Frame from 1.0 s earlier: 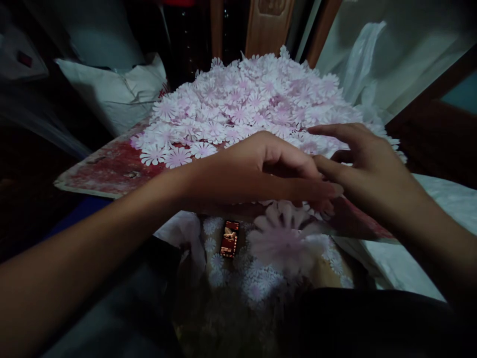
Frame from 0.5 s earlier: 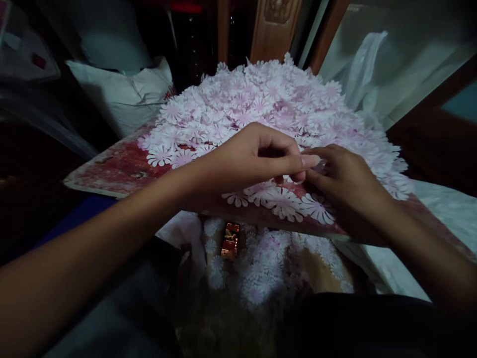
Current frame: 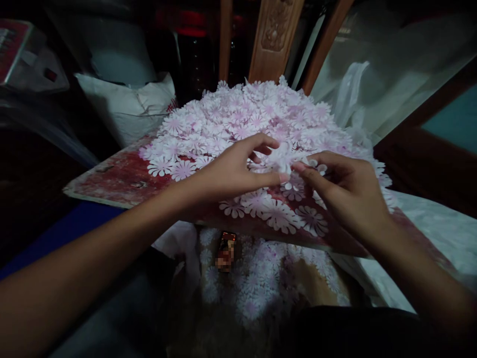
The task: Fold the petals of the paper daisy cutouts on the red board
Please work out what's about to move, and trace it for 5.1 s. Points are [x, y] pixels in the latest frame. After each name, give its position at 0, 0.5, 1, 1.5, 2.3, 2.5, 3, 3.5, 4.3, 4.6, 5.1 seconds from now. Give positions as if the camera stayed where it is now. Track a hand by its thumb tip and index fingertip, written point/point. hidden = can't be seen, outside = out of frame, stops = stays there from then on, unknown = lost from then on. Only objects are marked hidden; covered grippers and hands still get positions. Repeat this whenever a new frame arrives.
white and pink paper daisy: [285, 161] [302, 148] [292, 144] [314, 195] hidden hidden hidden hidden hidden hidden hidden
white and pink paper daisy: [309, 165] [322, 169] [340, 165] [344, 168] [336, 181] [325, 188] [323, 187] [295, 188] [336, 184] [323, 188] [298, 195]
left hand: [287, 176]/[285, 154] [304, 168]/[288, 165] [293, 144]/[285, 167] [317, 196]/[309, 202] [325, 206]/[315, 175] [322, 197]/[312, 183] [310, 180]/[309, 188] [301, 160]/[298, 168] [310, 228]/[321, 223] [309, 237]/[306, 239] [292, 203]/[291, 195]
right hand: [295, 168]/[296, 173] [300, 173]/[311, 192] [314, 166]/[322, 183] [316, 169]/[329, 187] [313, 182]/[324, 198] [301, 191]/[326, 210] [303, 194]/[307, 191] [298, 199]/[302, 197] [341, 187]/[320, 162] [321, 198]/[296, 158] [303, 207]/[284, 143]

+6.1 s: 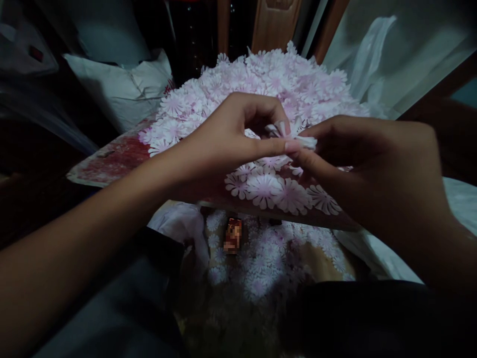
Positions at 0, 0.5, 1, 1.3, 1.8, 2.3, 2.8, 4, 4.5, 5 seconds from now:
white and pink paper daisy: [292, 140] [298, 131] [299, 127] [303, 127] [300, 131] [298, 130] [299, 132] [294, 130] [310, 162] hidden
left hand: [316, 152]/[288, 144] [329, 146]/[283, 135] [343, 142]/[295, 151] [330, 145]/[292, 149] [327, 147]/[293, 149] [327, 147]/[282, 151] [329, 146]/[281, 157] [309, 150]/[285, 133] [311, 164]/[303, 159] [359, 195]/[354, 181]
right hand: [296, 148]/[298, 152] [293, 150]/[305, 159] [303, 147]/[309, 149] [306, 143]/[314, 151] [304, 142]/[312, 150] [305, 144]/[312, 152] [309, 145]/[314, 154] [300, 159]/[307, 160] [316, 143]/[303, 138] unknown

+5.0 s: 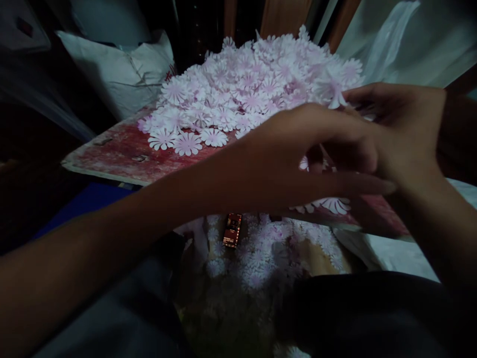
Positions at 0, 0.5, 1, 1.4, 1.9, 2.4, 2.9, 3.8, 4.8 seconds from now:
white and pink paper daisy: hidden [308, 103] [299, 107] [301, 98] [313, 109] [320, 106] [328, 114] [318, 110] [315, 115]
left hand: [386, 194]/[376, 178] [325, 101]/[318, 92] [308, 111]/[308, 106] [322, 103]/[301, 110] [365, 86]/[292, 146] [331, 120]/[310, 134] [330, 126]/[312, 137] [322, 121]/[307, 123] [314, 123]/[306, 121]

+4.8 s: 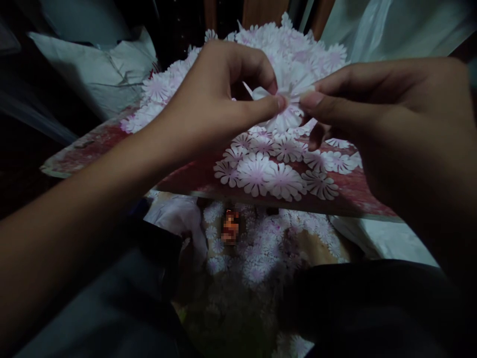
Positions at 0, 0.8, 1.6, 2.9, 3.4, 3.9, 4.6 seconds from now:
white and pink paper daisy: [288, 97] [280, 104] [281, 101] [298, 112] hidden hidden hidden
left hand: [288, 106]/[280, 105] [279, 115]/[272, 118] [287, 111]/[273, 114] [283, 121]/[272, 134] [356, 263]/[305, 247] [308, 155]/[288, 170] [280, 155]/[268, 165]
right hand: [303, 101]/[301, 111] [288, 119]/[293, 128] [294, 111]/[293, 119] [319, 117]/[313, 114] [315, 133]/[325, 130] [323, 129]/[339, 121] [323, 117]/[325, 120]

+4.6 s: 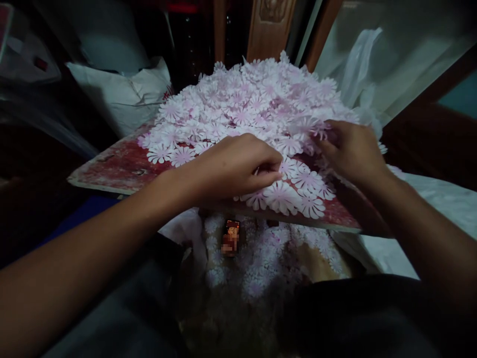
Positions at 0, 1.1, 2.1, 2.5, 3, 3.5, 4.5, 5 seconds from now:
bunch of white and purple paper daisies: [315, 129] [305, 139] [306, 147] [304, 155] [312, 124] [302, 110] [295, 124] [286, 131]
flat white and pink paper daisy: hidden hidden hidden hidden [315, 146] [324, 158] [312, 163] [283, 172]
left hand: [277, 176]/[267, 184] [294, 149]/[295, 134] [276, 129]/[283, 124] [277, 135]/[279, 136] [249, 130]/[275, 120] [307, 129]/[279, 103] [287, 131]/[288, 136] [304, 126]/[291, 138]
right hand: [316, 141]/[318, 143] [298, 149]/[296, 142] [296, 157]/[293, 138] [292, 161]/[291, 152] [323, 125]/[316, 107] [297, 129]/[294, 105] [296, 139]/[289, 123] [286, 144]/[279, 138]

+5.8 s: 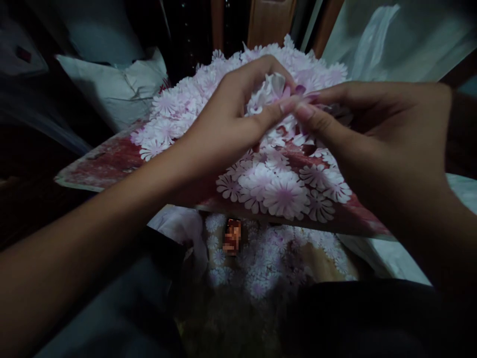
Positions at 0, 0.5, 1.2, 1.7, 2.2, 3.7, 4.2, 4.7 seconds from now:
bunch of white and purple paper daisies: [274, 97] [278, 109] [259, 91] [256, 93] [277, 116] [256, 99] [257, 100] [263, 111]
white and pink paper daisy: hidden [327, 109] [357, 102] hidden hidden hidden hidden hidden
purple-tinted paper daisy: hidden hidden hidden hidden [304, 126] [334, 138] [351, 177] hidden
left hand: [306, 100]/[302, 109] [324, 106]/[295, 111] [295, 83]/[270, 100] [300, 85]/[272, 106] [324, 113]/[300, 127] [292, 97]/[285, 106] [302, 104]/[277, 117] [321, 116]/[279, 131]
right hand: [303, 108]/[297, 111] [305, 116]/[304, 114] [323, 114]/[331, 124] [312, 156]/[307, 191] [287, 152]/[296, 161] [341, 125]/[338, 136] [317, 152]/[331, 181] [300, 143]/[300, 160]

